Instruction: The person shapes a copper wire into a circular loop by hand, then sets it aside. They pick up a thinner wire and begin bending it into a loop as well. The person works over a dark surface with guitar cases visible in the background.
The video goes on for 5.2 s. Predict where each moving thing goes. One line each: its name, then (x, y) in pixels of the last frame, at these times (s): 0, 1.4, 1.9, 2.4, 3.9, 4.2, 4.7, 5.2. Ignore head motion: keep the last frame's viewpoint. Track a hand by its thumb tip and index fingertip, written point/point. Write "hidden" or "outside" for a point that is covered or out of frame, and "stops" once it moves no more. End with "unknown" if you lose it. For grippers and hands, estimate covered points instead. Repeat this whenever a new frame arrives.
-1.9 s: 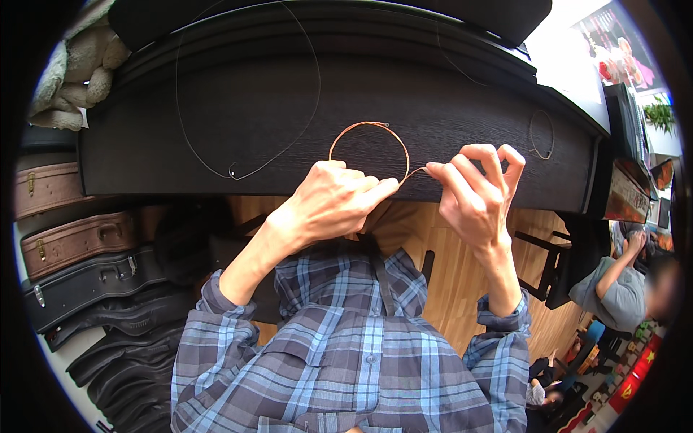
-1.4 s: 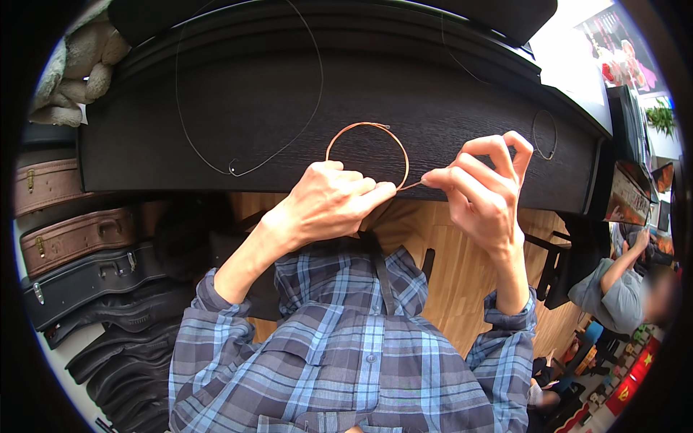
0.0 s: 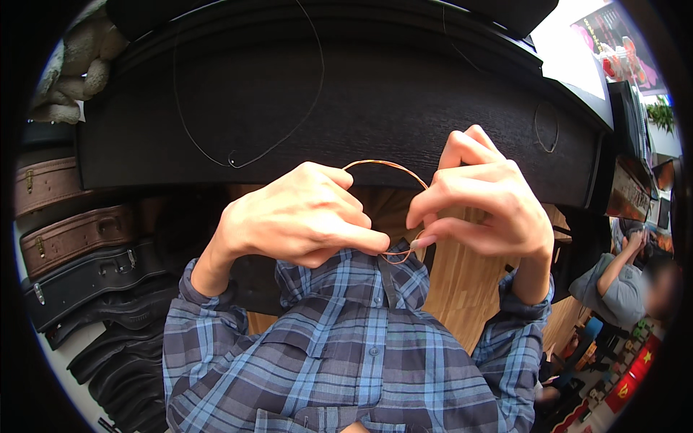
coiled copper wire: (381, 208) (399, 194) (399, 204) (428, 190) (403, 139) (401, 140) (400, 147) (399, 139)
left hand: (337, 242)/(361, 247) (368, 189)/(369, 192) (370, 193)/(370, 198) (393, 206)/(390, 209) (390, 180)/(391, 178) (385, 179)/(413, 152) (404, 180)/(421, 161) (389, 188)/(417, 164)
right hand: (420, 246)/(416, 222) (432, 266)/(450, 248) (430, 270)/(431, 253) (480, 263)/(478, 218) (439, 134)/(451, 141) (446, 134)/(458, 141) (438, 150)/(445, 144) (425, 147)/(436, 138)

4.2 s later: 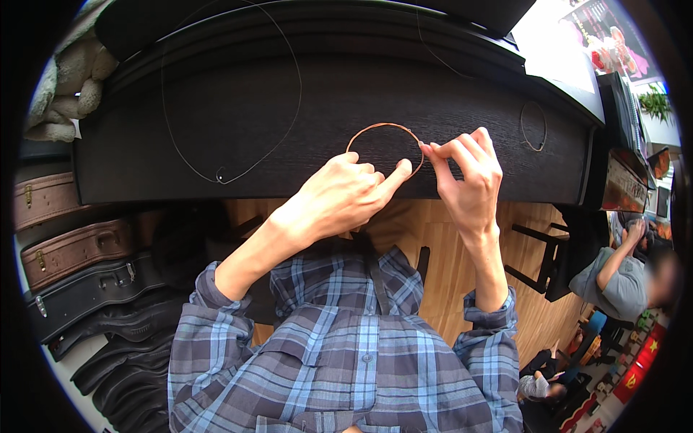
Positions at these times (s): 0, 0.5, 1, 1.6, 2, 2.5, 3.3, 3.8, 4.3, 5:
coiled copper wire: (384, 156) (382, 163) (382, 154) (386, 138) (372, 131) (383, 130) (409, 135) (397, 132) (394, 132) (390, 129)
left hand: (370, 193)/(396, 166) (388, 194)/(404, 175) (375, 202)/(401, 177) (392, 178)/(388, 161) (394, 174)/(383, 167) (391, 173)/(383, 162) (371, 132)/(351, 106) (354, 138)/(369, 146) (355, 150)/(368, 158) (393, 194)/(392, 145)
right hand: (428, 148)/(439, 155) (420, 164)/(425, 159) (407, 161)/(417, 152) (424, 153)/(428, 143) (446, 136)/(439, 126) (408, 170)/(414, 159) (428, 160)/(435, 157) (428, 169)/(437, 160) (434, 169)/(432, 148) (427, 161)/(416, 159)

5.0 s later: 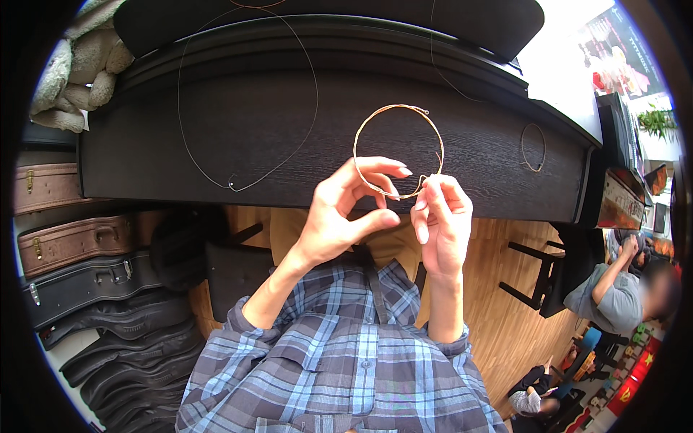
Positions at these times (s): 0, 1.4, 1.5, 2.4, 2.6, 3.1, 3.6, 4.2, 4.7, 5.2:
coiled copper wire: (398, 152) (395, 150) (394, 151) (391, 139) (391, 138) (391, 139) (401, 141) (398, 147) (399, 159) (394, 161)
left hand: (398, 213)/(400, 167) (399, 209)/(405, 195) (406, 211)/(411, 195) (381, 185)/(379, 178) (377, 183)/(377, 180) (382, 176)/(381, 180) (383, 176)/(384, 176) (386, 184)/(389, 184) (385, 189)/(388, 187) (382, 183)/(386, 185)
right hand: (431, 183)/(421, 181) (412, 190)/(418, 182) (411, 189)/(417, 180) (396, 195)/(412, 177) (389, 204)/(419, 168) (388, 219)/(436, 194) (404, 197)/(418, 194) (411, 185)/(422, 186) (402, 208)/(412, 199) (411, 203)/(417, 200)

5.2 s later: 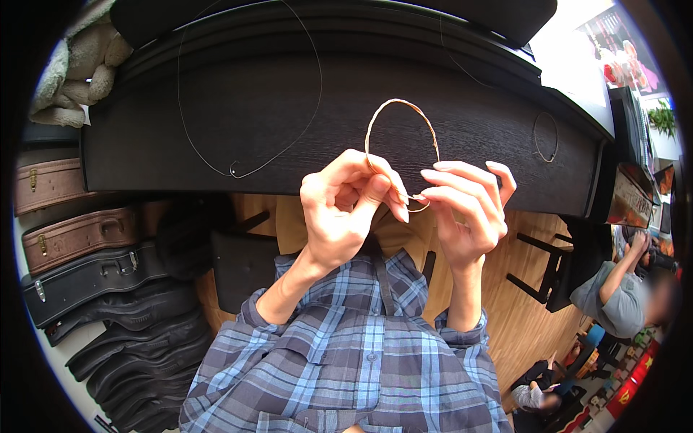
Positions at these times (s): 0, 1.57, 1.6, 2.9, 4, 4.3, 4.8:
coiled copper wire: (402, 150) (418, 167) (418, 162) (403, 142) (387, 140) stops
left hand: (389, 173)/(394, 176) (382, 160)/(386, 167) (383, 159)/(387, 166) (368, 146)/(373, 151) (359, 148)/(360, 152) (360, 153)/(355, 155) (374, 153)/(369, 149)
right hand: (419, 194)/(426, 191) (492, 202)/(472, 204) (495, 198)/(472, 203) (461, 186)/(450, 186) (447, 186)/(451, 194) (424, 207)/(445, 213) (435, 257)/(442, 236)

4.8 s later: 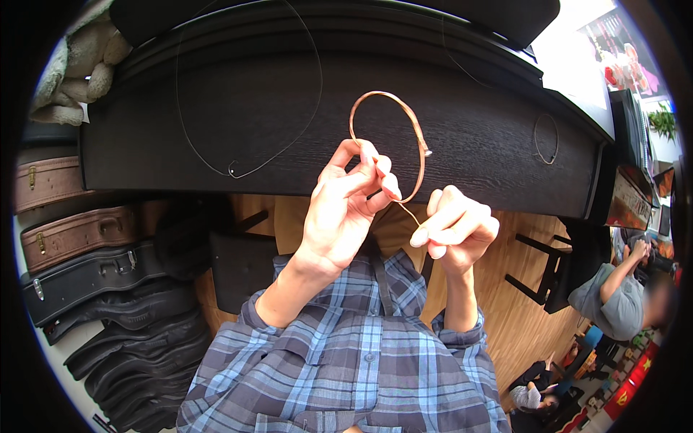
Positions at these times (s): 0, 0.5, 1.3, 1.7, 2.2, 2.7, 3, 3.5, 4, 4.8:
coiled copper wire: (387, 146) (395, 147) (403, 147) (430, 167) (395, 147) (384, 147) (381, 136) (397, 140) (398, 144) (396, 132)
left hand: (371, 159)/(366, 155) (367, 163)/(364, 161) (378, 172)/(371, 162) (399, 186)/(401, 185) (373, 155)/(378, 158) (366, 146)/(369, 151) (360, 148)/(359, 149) (364, 152)/(371, 160) (368, 159)/(373, 166) (366, 146)/(368, 158)
right hand: (429, 262)/(436, 241) (458, 200)/(464, 210) (437, 181)/(443, 182) (434, 182)/(430, 164) (428, 201)/(410, 181) (433, 196)/(429, 166) (408, 210)/(434, 170) (425, 191)/(438, 183) (450, 182)/(455, 181) (446, 163)/(442, 163)

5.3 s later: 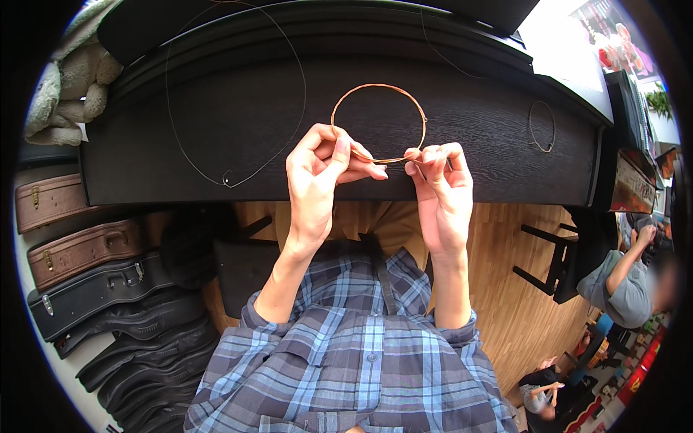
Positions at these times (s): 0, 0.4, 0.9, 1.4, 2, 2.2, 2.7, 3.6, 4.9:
coiled copper wire: (379, 123) (371, 120) (376, 122) (364, 123) (364, 131) (366, 128) (366, 128) (369, 127) (369, 114)
left hand: (346, 136)/(348, 149) (345, 134)/(345, 145) (345, 136)/(349, 147) (335, 142)/(341, 149) (338, 160)/(342, 161) (344, 158)/(346, 160) (340, 151)/(344, 155) (335, 144)/(343, 151) (345, 147)/(353, 154)
right hand: (439, 161)/(434, 158) (438, 162)/(435, 161) (441, 174)/(444, 170) (430, 161)/(439, 158) (439, 158)/(448, 154) (446, 165)/(448, 155) (443, 162)/(442, 157) (440, 173)/(445, 165) (434, 161)/(443, 141)

